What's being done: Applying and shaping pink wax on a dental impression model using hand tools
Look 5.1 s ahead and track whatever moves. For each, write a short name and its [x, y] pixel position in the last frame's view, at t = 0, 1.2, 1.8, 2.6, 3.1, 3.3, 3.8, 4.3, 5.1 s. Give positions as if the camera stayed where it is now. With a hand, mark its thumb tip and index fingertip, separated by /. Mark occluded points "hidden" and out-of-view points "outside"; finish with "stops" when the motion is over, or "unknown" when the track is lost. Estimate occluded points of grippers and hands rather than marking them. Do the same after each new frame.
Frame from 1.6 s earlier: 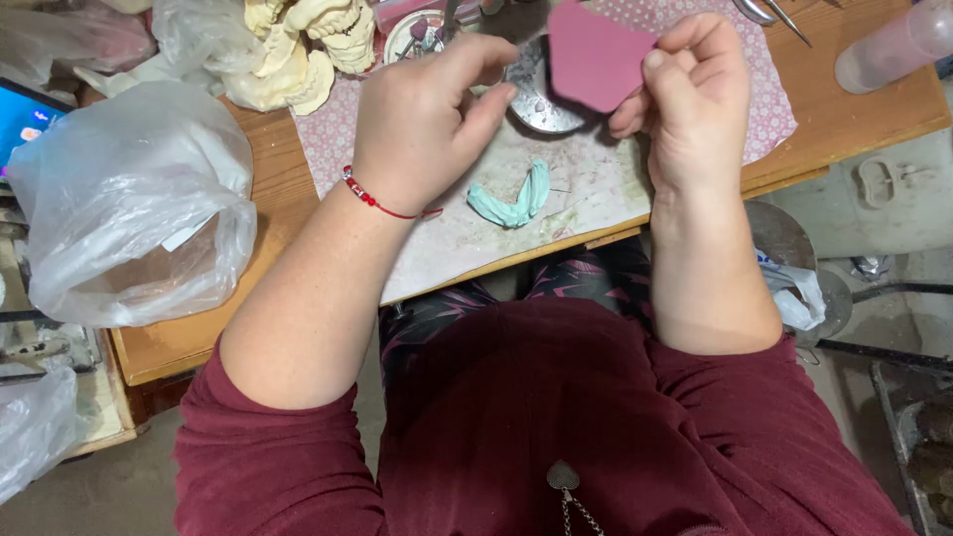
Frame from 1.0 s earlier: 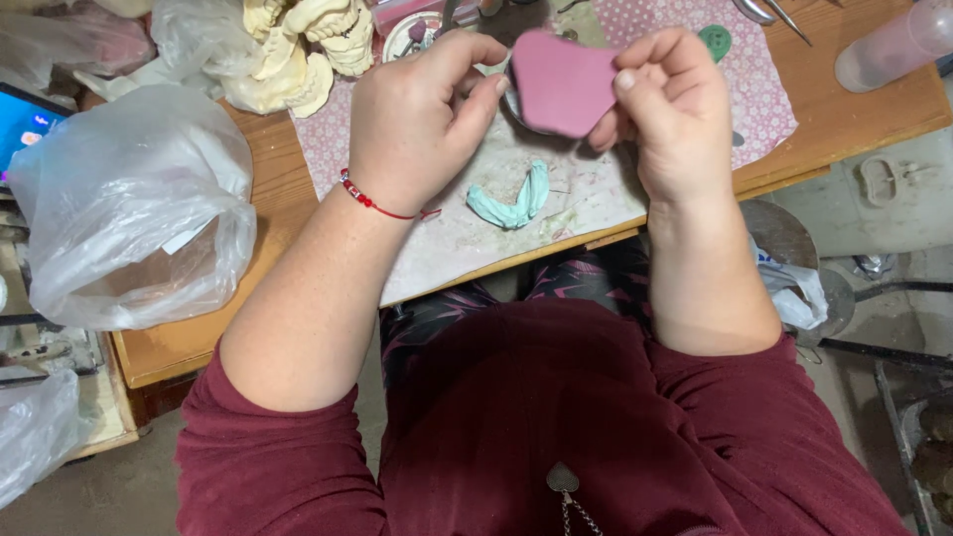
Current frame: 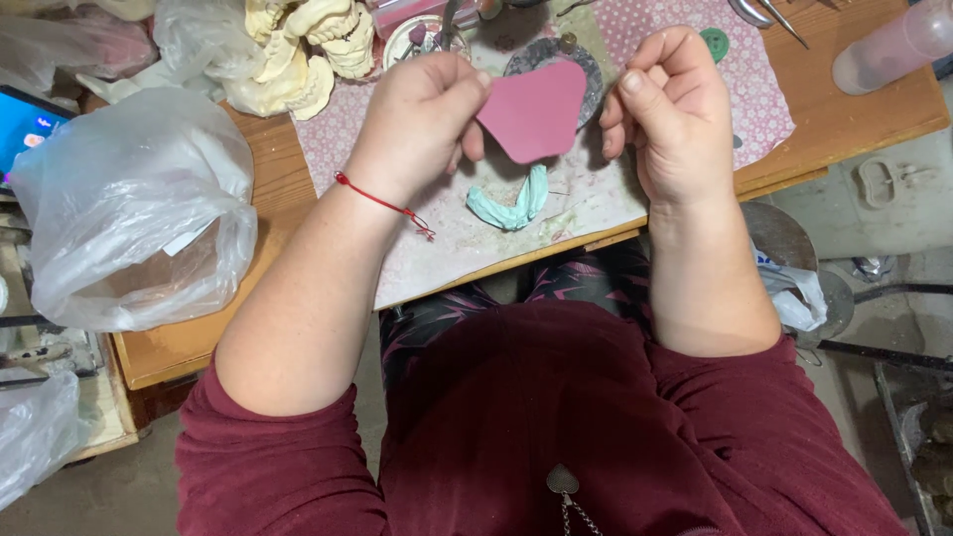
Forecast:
pink wax sheet: [535, 112] [563, 93] [579, 71] [548, 96] [535, 74] [533, 75] [559, 99] [600, 58] [600, 63]
left hand: [486, 80]/[494, 107] [503, 101]/[505, 94] [491, 84]/[480, 66] [508, 106]/[509, 129] [494, 86]/[491, 110] [494, 86]/[489, 109] [496, 88]/[508, 71] [478, 81]/[499, 60] [487, 79]/[461, 81]
right hand: [623, 73]/[640, 68] [621, 80]/[633, 69] [632, 76]/[655, 65] [595, 100]/[627, 85] [625, 69]/[650, 67] [626, 67]/[652, 67] [623, 80]/[623, 70] [641, 61]/[674, 53] [643, 65]/[673, 58]

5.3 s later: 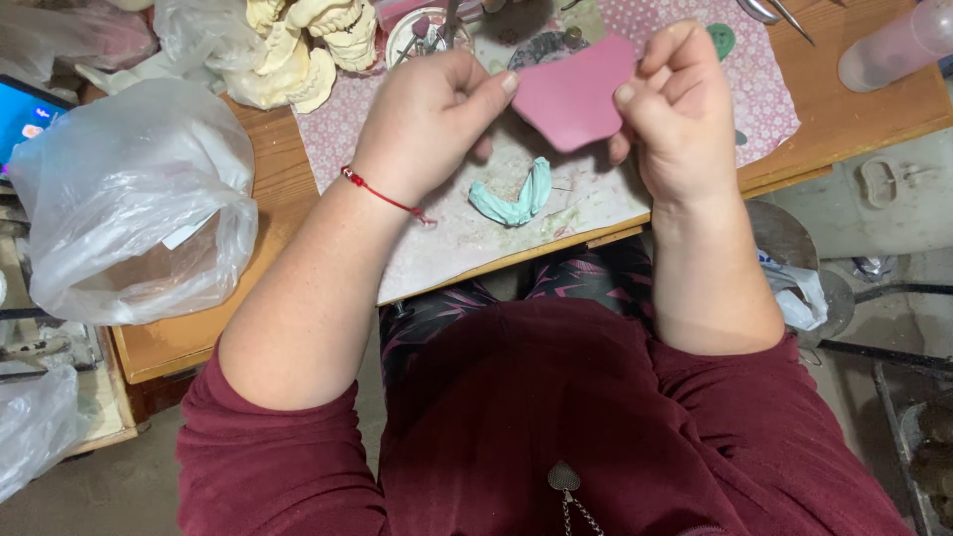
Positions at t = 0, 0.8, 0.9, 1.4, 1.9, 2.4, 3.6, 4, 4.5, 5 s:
pink wax sheet: [573, 94] [538, 91] [541, 94] [566, 52] [568, 84] [607, 47] [553, 88] [546, 72] [550, 70] [564, 107]
left hand: [511, 75]/[499, 113] [490, 80]/[490, 105] [494, 83]/[497, 107] [506, 66]/[504, 73] [505, 84]/[514, 78] [500, 76]/[499, 72] [513, 97]/[506, 121] [505, 84]/[504, 109] [507, 85]/[500, 108] [506, 79]/[511, 78]
right hand: [614, 85]/[648, 69] [619, 80]/[650, 64] [622, 78]/[653, 63] [629, 73]/[650, 63] [627, 79]/[644, 68] [652, 61]/[680, 51] [605, 89]/[638, 78] [645, 55]/[663, 55] [643, 58]/[657, 58] [615, 94]/[628, 62]

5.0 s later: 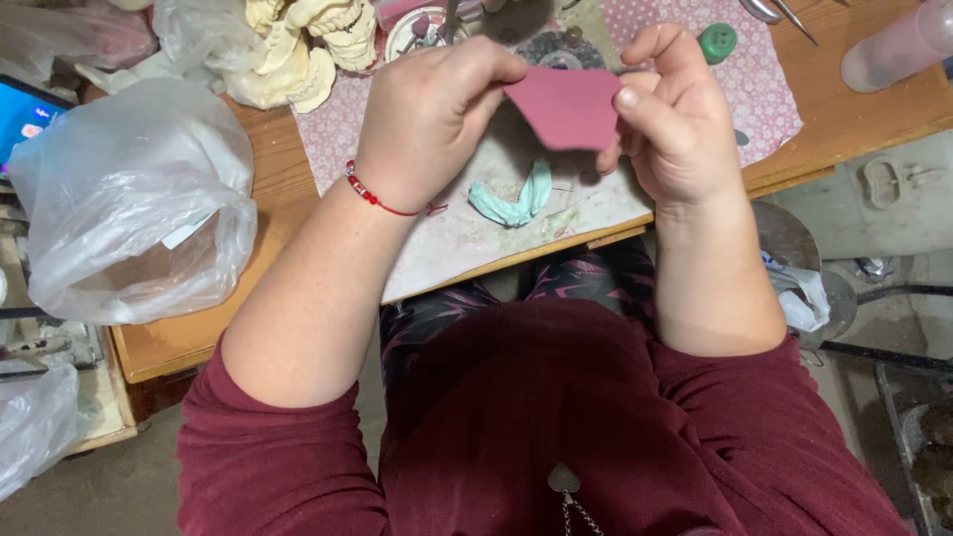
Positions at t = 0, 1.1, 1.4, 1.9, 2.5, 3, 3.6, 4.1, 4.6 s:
pink wax sheet: [567, 106] [570, 86] [563, 98] [523, 83] [525, 87] [557, 48] [604, 32] [611, 34] [563, 85]
left hand: [509, 77]/[514, 76] [484, 68]/[481, 52] [511, 70]/[505, 101] [475, 61]/[490, 78] [477, 63]/[484, 83] [497, 65]/[496, 60] [505, 78]/[503, 59] [483, 73]/[478, 58] [516, 84]/[514, 118]
right hand: [618, 93]/[631, 61] [618, 75]/[652, 62] [608, 82]/[644, 68] [614, 79]/[649, 68] [624, 71]/[655, 61] [638, 73]/[646, 67] [654, 54]/[684, 50] [663, 58]/[690, 53] [615, 93]/[645, 78]

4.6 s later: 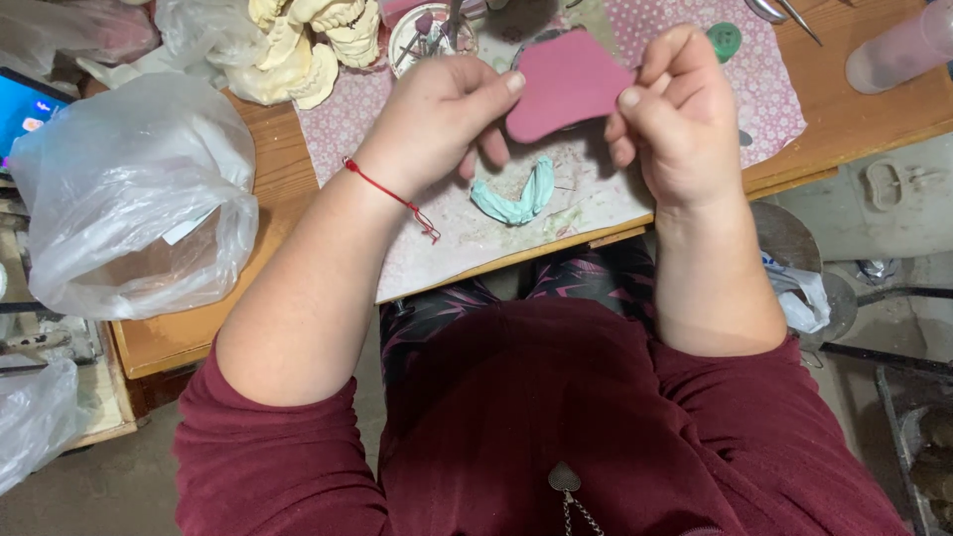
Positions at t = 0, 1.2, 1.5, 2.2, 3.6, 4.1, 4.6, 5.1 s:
pink wax sheet: [567, 83] [574, 72] [567, 100] [590, 69] [537, 45] [592, 82] [576, 40] [545, 61]
left hand: [520, 82]/[518, 116] [520, 83]/[514, 82] [514, 95]/[527, 65] [496, 74]/[508, 42] [484, 39]/[482, 62] [543, 84]/[523, 100] [512, 41]/[496, 71] [484, 49]/[483, 70]
right hand: [619, 92]/[651, 77] [651, 57]/[641, 63] [618, 78]/[648, 57] [648, 60]/[672, 52] [591, 68]/[594, 68] [658, 81]/[655, 92] [641, 50]/[638, 62] [606, 83]/[602, 89]

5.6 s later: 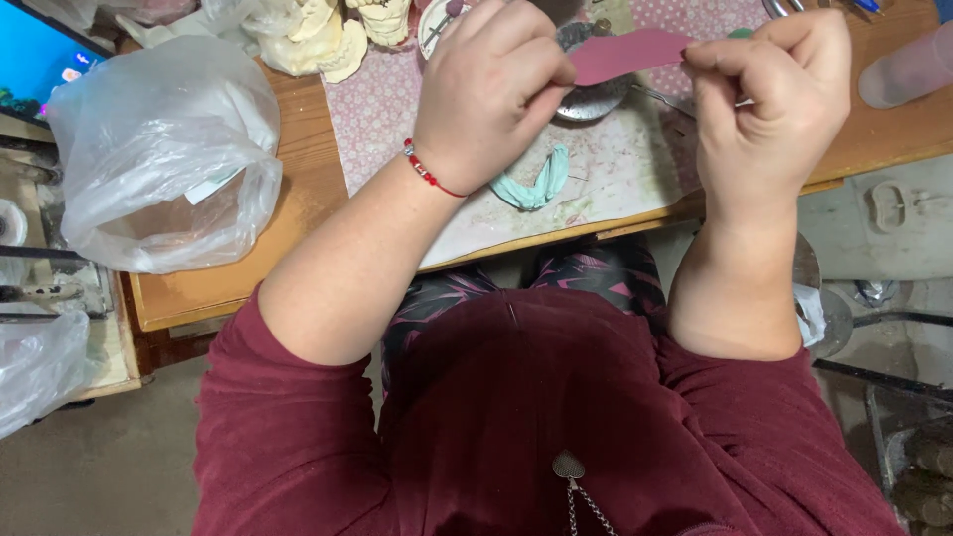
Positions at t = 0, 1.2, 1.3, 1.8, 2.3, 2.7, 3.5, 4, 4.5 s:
pink wax sheet: [625, 55] [580, 72] [579, 76] [583, 43] [634, 46] [596, 34] [617, 47] [600, 40] [573, 75]
left hand: [562, 69]/[554, 79] [530, 55]/[521, 44] [530, 57]/[523, 48] [533, 24]/[552, 4] [568, 59]/[568, 77] [530, 37]/[528, 51] [548, 56]/[545, 56] [531, 47]/[531, 48] [525, 43]/[515, 49]
right hand: [710, 42]/[694, 48] [632, 36]/[669, 33] [628, 41]/[671, 35] [638, 47]/[660, 20] [695, 24]/[713, 33] [652, 48]/[663, 49] [680, 33]/[700, 32] [656, 41]/[678, 33] [626, 46]/[664, 34]

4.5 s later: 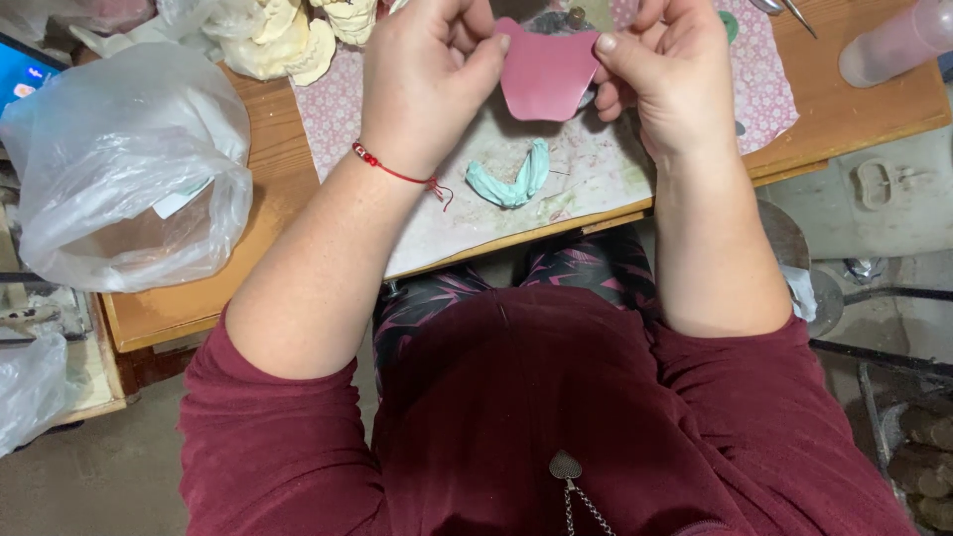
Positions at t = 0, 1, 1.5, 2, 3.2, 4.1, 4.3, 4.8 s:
pink wax sheet: [546, 71] [591, 40] [575, 38] [538, 115] [514, 182] stops
left hand: [495, 41]/[485, 48] [515, 46]/[530, 50] [501, 53]/[507, 55] unknown
right hand: [599, 40]/[637, 26] [653, 17]/[665, 19] [641, 23]/[653, 28] [596, 103]/[608, 92] [533, 155]/[563, 125] [526, 162]/[552, 118] [531, 165]/[547, 122] [527, 160]/[540, 156]

